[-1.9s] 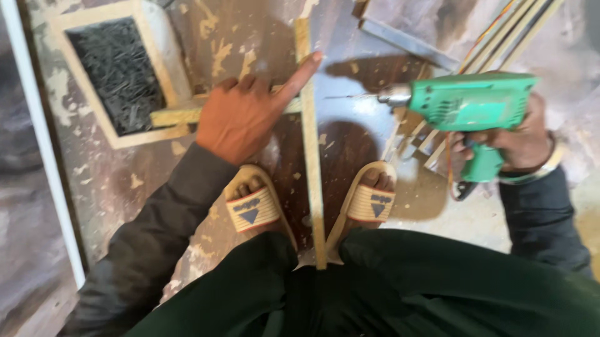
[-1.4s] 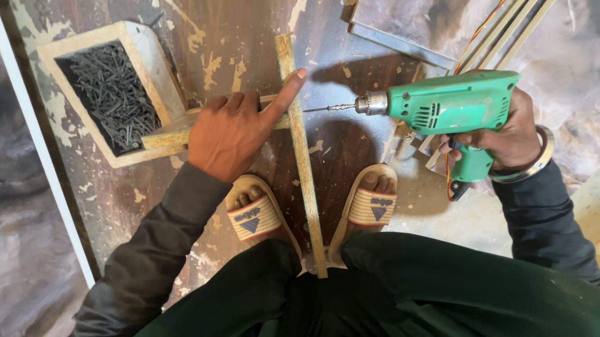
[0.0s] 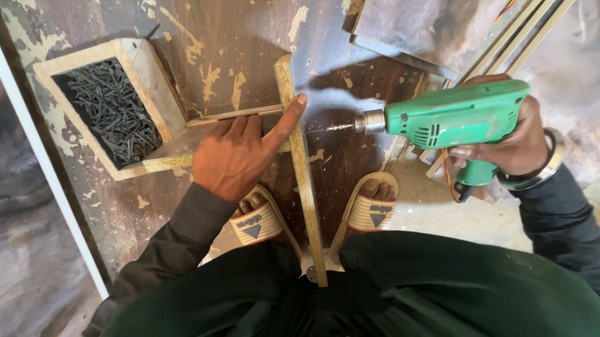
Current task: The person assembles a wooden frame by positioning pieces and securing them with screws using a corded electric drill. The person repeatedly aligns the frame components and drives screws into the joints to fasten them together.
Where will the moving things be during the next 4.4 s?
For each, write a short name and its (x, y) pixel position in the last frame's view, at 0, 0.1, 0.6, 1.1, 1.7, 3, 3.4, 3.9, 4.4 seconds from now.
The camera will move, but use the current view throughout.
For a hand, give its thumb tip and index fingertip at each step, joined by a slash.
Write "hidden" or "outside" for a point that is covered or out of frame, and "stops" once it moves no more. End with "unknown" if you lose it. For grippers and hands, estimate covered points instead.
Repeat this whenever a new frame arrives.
green corded electric drill: (455, 119) (451, 121) (445, 122) (437, 120) (426, 110) (421, 97) (393, 114) (394, 140) (394, 140)
wooden frame of joined panels: (298, 148) (297, 148) (300, 147) (298, 150) (296, 150) (291, 136) (286, 135) (288, 131) (308, 122)
left hand: (260, 132)/(294, 99) (266, 129)/(293, 99) (259, 128)/(298, 99) (271, 117)/(304, 96) (259, 131)/(287, 92) (255, 120)/(285, 80) (215, 166)/(171, 128) (185, 162)/(160, 145) (185, 184)/(90, 126)
right hand: (452, 148)/(452, 97) (451, 151)/(456, 93) (432, 155)/(442, 90) (433, 141)/(433, 80) (409, 131)/(398, 62) (431, 110)/(414, 63) (401, 127)/(409, 124) (329, 186)/(331, 147) (361, 171)/(357, 143)

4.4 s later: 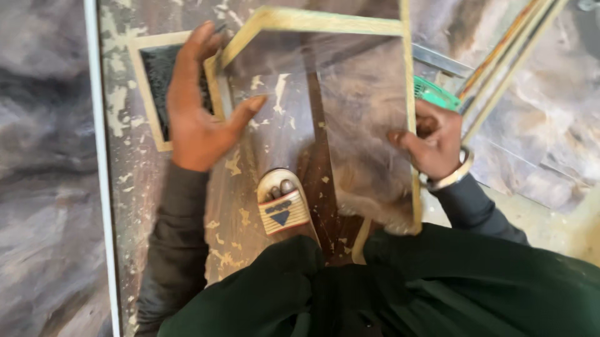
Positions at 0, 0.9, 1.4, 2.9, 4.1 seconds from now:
wooden frame of joined panels: (356, 84) (330, 120) (277, 107) (274, 112) (290, 112)
laminated wooden side panel: (539, 131) (539, 131) (539, 131) (500, 146) (385, 97)
left hand: (263, 106)/(208, 36) (325, 129)/(278, 65) (266, 106)/(251, 99) (258, 97)/(207, 38) (258, 128)/(233, 96)
right hand: (399, 135)/(395, 111) (354, 52)/(323, 50) (517, 76)/(597, 46) (516, 172)/(532, 150) (369, 154)/(371, 105)

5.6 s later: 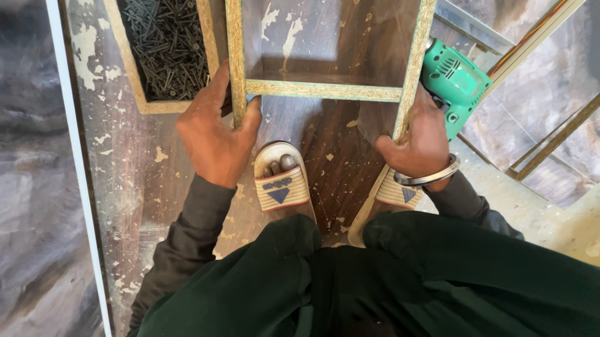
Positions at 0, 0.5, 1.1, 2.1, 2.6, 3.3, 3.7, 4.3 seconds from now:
green corded electric drill: (454, 81) (454, 81) (454, 81) (454, 81) (453, 78) (520, 102) (558, 117) (549, 136)
left hand: (256, 101)/(227, 63) (256, 100)/(229, 63) (257, 99)/(225, 65) (260, 101)/(227, 65) (184, 56)/(166, 29) (182, 68)/(171, 51) (189, 60)/(182, 39) (155, 33)/(170, 38)
right hand: (384, 130)/(390, 76) (385, 127)/(395, 70) (383, 125)/(396, 69) (374, 124)/(393, 74) (439, 83)/(467, 76) (508, 131)/(500, 116) (532, 161)/(526, 142) (530, 173)/(556, 122)

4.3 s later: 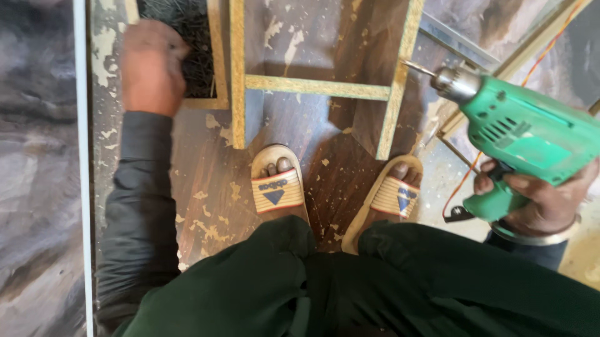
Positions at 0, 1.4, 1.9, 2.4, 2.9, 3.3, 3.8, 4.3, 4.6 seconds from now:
green corded electric drill: (527, 136) (498, 138) (542, 128) (542, 164) (534, 159) (535, 146) (537, 130) (539, 121) (553, 111)
wooden frame of joined panels: (298, 83) (298, 83) (298, 83) (276, 88) (274, 90) (262, 94) (257, 97) stops
laminated wooden side panel: (394, 77) (394, 77) (394, 77) (399, 67) (402, 65) (401, 69) (392, 67) (385, 67) (383, 65)
black screw: hidden (335, 71) (438, 43) (481, 84) (448, 100) (407, 115) (394, 116) stops
left hand: (171, 38)/(184, 42) (339, 74)/(352, 66) (430, 90)/(443, 44) (362, 76)/(433, 62) (356, 78)/(421, 64) (345, 93)/(408, 79) (347, 100)/(404, 81) (342, 95)/(402, 81) (340, 93)/(402, 73)
right hand: (514, 174)/(535, 126) (484, 175)/(527, 113) (535, 169)/(520, 139) (545, 188)/(518, 174) (530, 186)/(514, 169) (531, 174)/(528, 139) (524, 167)/(518, 130) (524, 159)/(519, 118) (533, 153)/(525, 111)

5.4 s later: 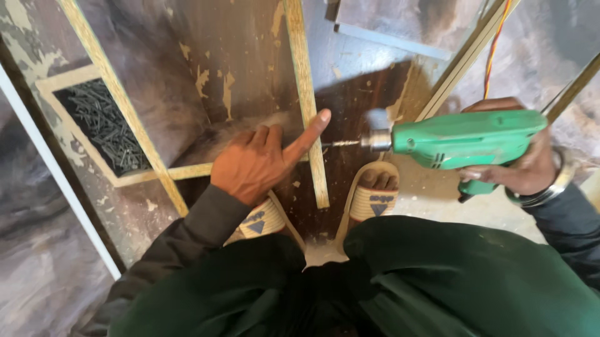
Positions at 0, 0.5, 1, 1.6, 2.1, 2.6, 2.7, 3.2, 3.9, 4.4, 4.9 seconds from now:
green corded electric drill: (466, 140) (452, 131) (453, 131) (425, 118) (396, 110) (406, 113) stops
wooden frame of joined panels: (192, 164) (191, 165) (193, 167) (194, 158) (222, 155) (237, 142) (224, 139) (191, 246) (227, 107) (232, 99) (214, 117)
laminated wooden side panel: (307, 98) (307, 94) (306, 91) (317, 88) (335, 85) (351, 95) (376, 117) (423, 157) (316, 151) (311, 131) (317, 121)
left hand: (282, 141)/(321, 116) (287, 134)/(322, 113) (282, 137)/(318, 110) (284, 145)/(290, 103) (139, 183)/(146, 141) (144, 198)/(171, 150) (107, 254)/(125, 199) (86, 321)/(76, 273) (144, 69)/(146, 73) (240, 119)/(184, 69) (257, 112)/(258, 97)
right hand: (482, 168)/(478, 118) (457, 164)/(461, 108) (451, 159)/(453, 99) (431, 129)/(417, 104) (383, 144)/(397, 108) (338, 126)/(320, 123) (374, 164)/(354, 155) (336, 232)/(335, 203) (289, 133)/(289, 69) (292, 151)/(306, 86) (295, 164)/(292, 124)

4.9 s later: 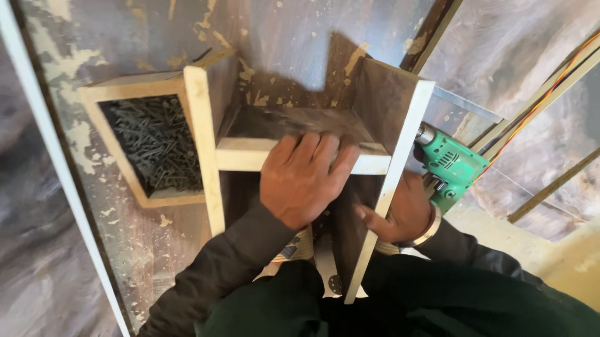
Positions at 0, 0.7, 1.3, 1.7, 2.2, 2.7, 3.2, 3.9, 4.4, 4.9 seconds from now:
green corded electric drill: (450, 164) (450, 164) (450, 164) (450, 164) (450, 164) (449, 162) (450, 153) (564, 207) (521, 240) (509, 238)
wooden frame of joined panels: (281, 150) (281, 153) (280, 156) (281, 158) (278, 164) (291, 215) stops
laminated wooden side panel: (389, 168) (388, 172) (389, 175) (387, 174) (383, 186) (381, 219) stops
left hand: (339, 156)/(345, 142) (343, 158)/(346, 156) (344, 157)/(340, 167) (343, 160)/(343, 160) (344, 149)/(364, 115) (159, 139)/(141, 122) (146, 143)/(142, 148) (280, 202)/(274, 192) (375, 195)/(381, 175) (391, 197)/(390, 174)
right hand: (359, 207)/(359, 166) (359, 220)/(359, 174) (358, 231)/(359, 177) (359, 225)/(362, 178) (355, 198)/(374, 156) (455, 163)/(493, 142) (425, 179)/(468, 166) (530, 240)/(517, 205) (503, 286)/(508, 235) (497, 276)/(504, 223)

